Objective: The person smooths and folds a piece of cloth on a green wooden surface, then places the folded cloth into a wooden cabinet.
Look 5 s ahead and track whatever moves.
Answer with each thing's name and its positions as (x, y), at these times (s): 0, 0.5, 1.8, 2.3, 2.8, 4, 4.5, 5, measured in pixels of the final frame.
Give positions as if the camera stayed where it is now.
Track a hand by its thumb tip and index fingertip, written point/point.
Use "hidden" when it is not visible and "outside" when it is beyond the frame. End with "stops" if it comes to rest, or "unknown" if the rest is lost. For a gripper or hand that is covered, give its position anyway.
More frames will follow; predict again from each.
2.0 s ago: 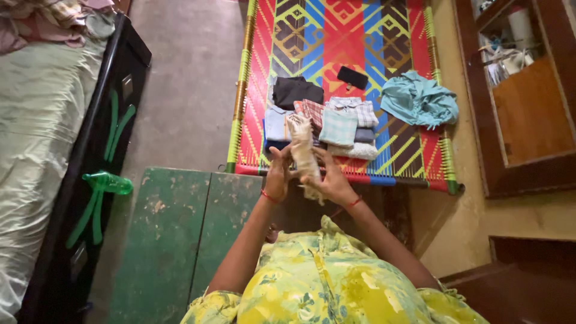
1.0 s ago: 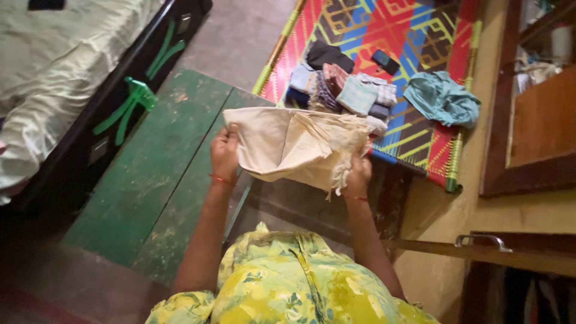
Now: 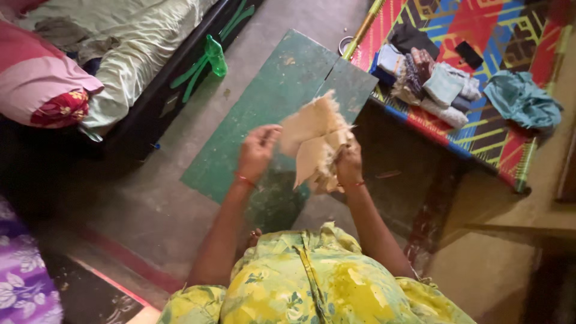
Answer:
cream fringed cloth: (317, 140) (305, 186) (279, 156) (274, 131) (292, 135) (275, 157) (274, 152) (247, 136)
left hand: (274, 133)/(277, 129) (300, 163)/(299, 161) (263, 107)/(264, 112) (222, 91)/(225, 88) (235, 102)/(245, 104) (272, 136)/(280, 132) (258, 108)/(263, 99) (186, 35)/(182, 22)
right hand: (340, 144)/(337, 132) (319, 179)/(314, 170) (313, 149)/(317, 145) (329, 141)/(335, 138) (374, 105)/(384, 95) (290, 148)/(292, 150) (294, 156)/(298, 157) (305, 178)/(313, 176)

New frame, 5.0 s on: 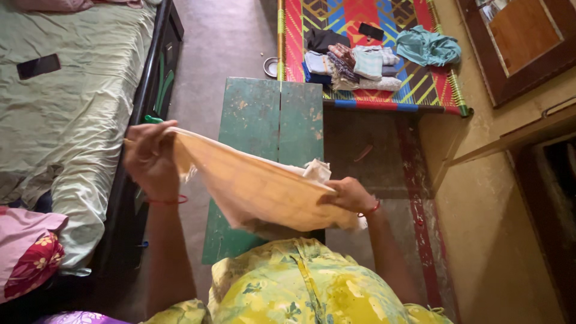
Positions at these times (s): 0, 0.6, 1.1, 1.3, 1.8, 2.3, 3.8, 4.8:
cream fringed cloth: (263, 189) (248, 124) (252, 130) (254, 145) (260, 85) (263, 155) (284, 192) (258, 202)
left hand: (177, 132)/(172, 123) (67, 45)/(63, 49) unknown
right hand: (322, 196)/(327, 191) (419, 108)/(415, 102) (493, 112)/(493, 104) (452, 113)/(451, 113) (506, 37)/(497, 27) (457, 147)/(456, 140) (329, 234)/(312, 234) (301, 188)/(302, 180)

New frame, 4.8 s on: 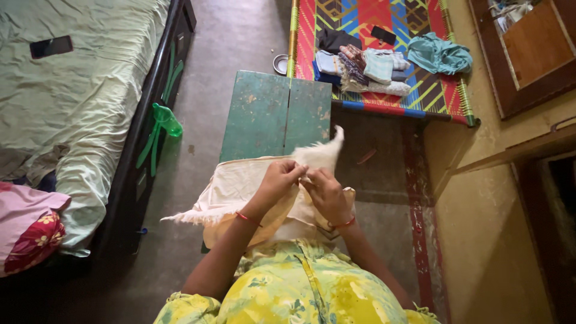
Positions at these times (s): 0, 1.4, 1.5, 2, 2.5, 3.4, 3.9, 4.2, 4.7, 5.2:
cream fringed cloth: (261, 193) (268, 204) (268, 204) (273, 200) (265, 202) (271, 202) (275, 201) (279, 203) (294, 171) (267, 133)
left hand: (304, 166)/(302, 177) (309, 175)/(312, 169) (308, 173)/(309, 161) (295, 163)/(296, 161) (303, 166)/(305, 162) (306, 166)/(311, 159) (312, 168)/(313, 161) (323, 171)/(319, 163) (276, 64)/(271, 67) outside
right hand: (305, 182)/(306, 174) (311, 176)/(305, 173) (312, 168)/(307, 165) (310, 163)/(306, 161) (320, 155)/(315, 154) (317, 170)/(314, 165) (321, 180)/(323, 164) (334, 190)/(333, 187) (381, 185)/(379, 189) (392, 156)/(390, 157)

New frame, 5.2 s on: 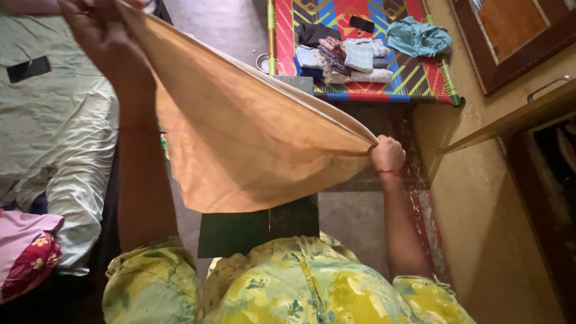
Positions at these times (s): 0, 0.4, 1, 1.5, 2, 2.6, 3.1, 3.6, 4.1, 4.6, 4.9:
cream fringed cloth: (248, 131) (221, 117) (216, 134) (222, 169) (229, 156) (227, 146) (226, 149) (228, 156) (235, 147) (252, 151) (276, 159)
left hand: (92, 1)/(93, 7) (3, 11)/(20, 23) (39, 54)/(52, 56) (44, 81)/(55, 84) (46, 87)/(46, 89) (25, 81)/(33, 89) (17, 93)/(36, 99) outside/(31, 105) (10, 106)/(35, 106) outside/(11, 122) (2, 145)/(18, 131)
right hand: (377, 141)/(376, 143) (380, 112)/(370, 100) (359, 112)/(370, 109) (359, 175)/(353, 165) (372, 144)/(368, 135) (393, 115)/(389, 108) (399, 110)/(396, 105) (410, 123)/(406, 117) (436, 99)/(429, 90) (474, 111)/(479, 93) (512, 99)/(520, 92)

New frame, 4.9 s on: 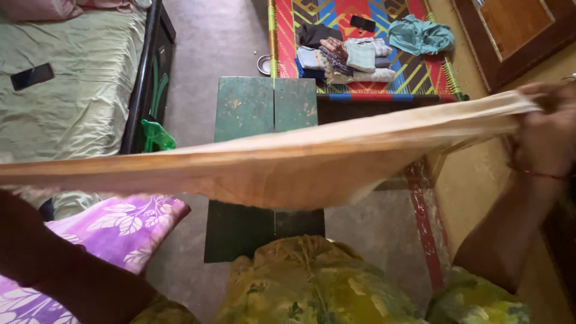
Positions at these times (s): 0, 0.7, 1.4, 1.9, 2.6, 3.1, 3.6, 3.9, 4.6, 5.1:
cream fringed cloth: (284, 167) (278, 101) (253, 99) (251, 151) (262, 140) (278, 55) (264, 135) (262, 176) (265, 175) (261, 178)
left hand: (11, 157)/(26, 142) (33, 24)/(47, 13) (19, 72)/(28, 60) unknown
right hand: (522, 102)/(529, 95) (445, 14)/(436, 13) (500, 54)/(513, 56) (477, 74)/(467, 70) (461, 83)/(455, 71) outside (428, 144)/(428, 144) (393, 172)/(391, 170) (360, 159)/(364, 158) (316, 192)/(325, 172)

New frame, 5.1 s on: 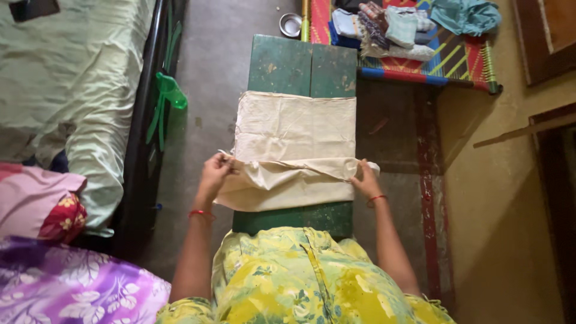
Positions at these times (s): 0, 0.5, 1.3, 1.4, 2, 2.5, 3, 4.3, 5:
cream fringed cloth: (293, 153) (293, 153) (297, 153) (300, 154) (308, 159) (292, 159) (281, 137) (307, 145) (300, 103)
left hand: (232, 160)/(233, 161) (271, 162)/(270, 162) (278, 178)/(279, 172) (289, 187)/(292, 179) (302, 202)/(295, 190) (284, 216)/(282, 194) (240, 180)/(243, 173) (253, 98)/(262, 95) (269, 16)/(282, 11)
right hand: (347, 173)/(359, 153) (358, 185)/(354, 172) (314, 194)/(320, 172) (301, 200)/(302, 178) (301, 201)/(303, 200) (287, 202)/(288, 197) (283, 195)/(283, 192) (349, 250)/(349, 254) (312, 301)/(318, 309)

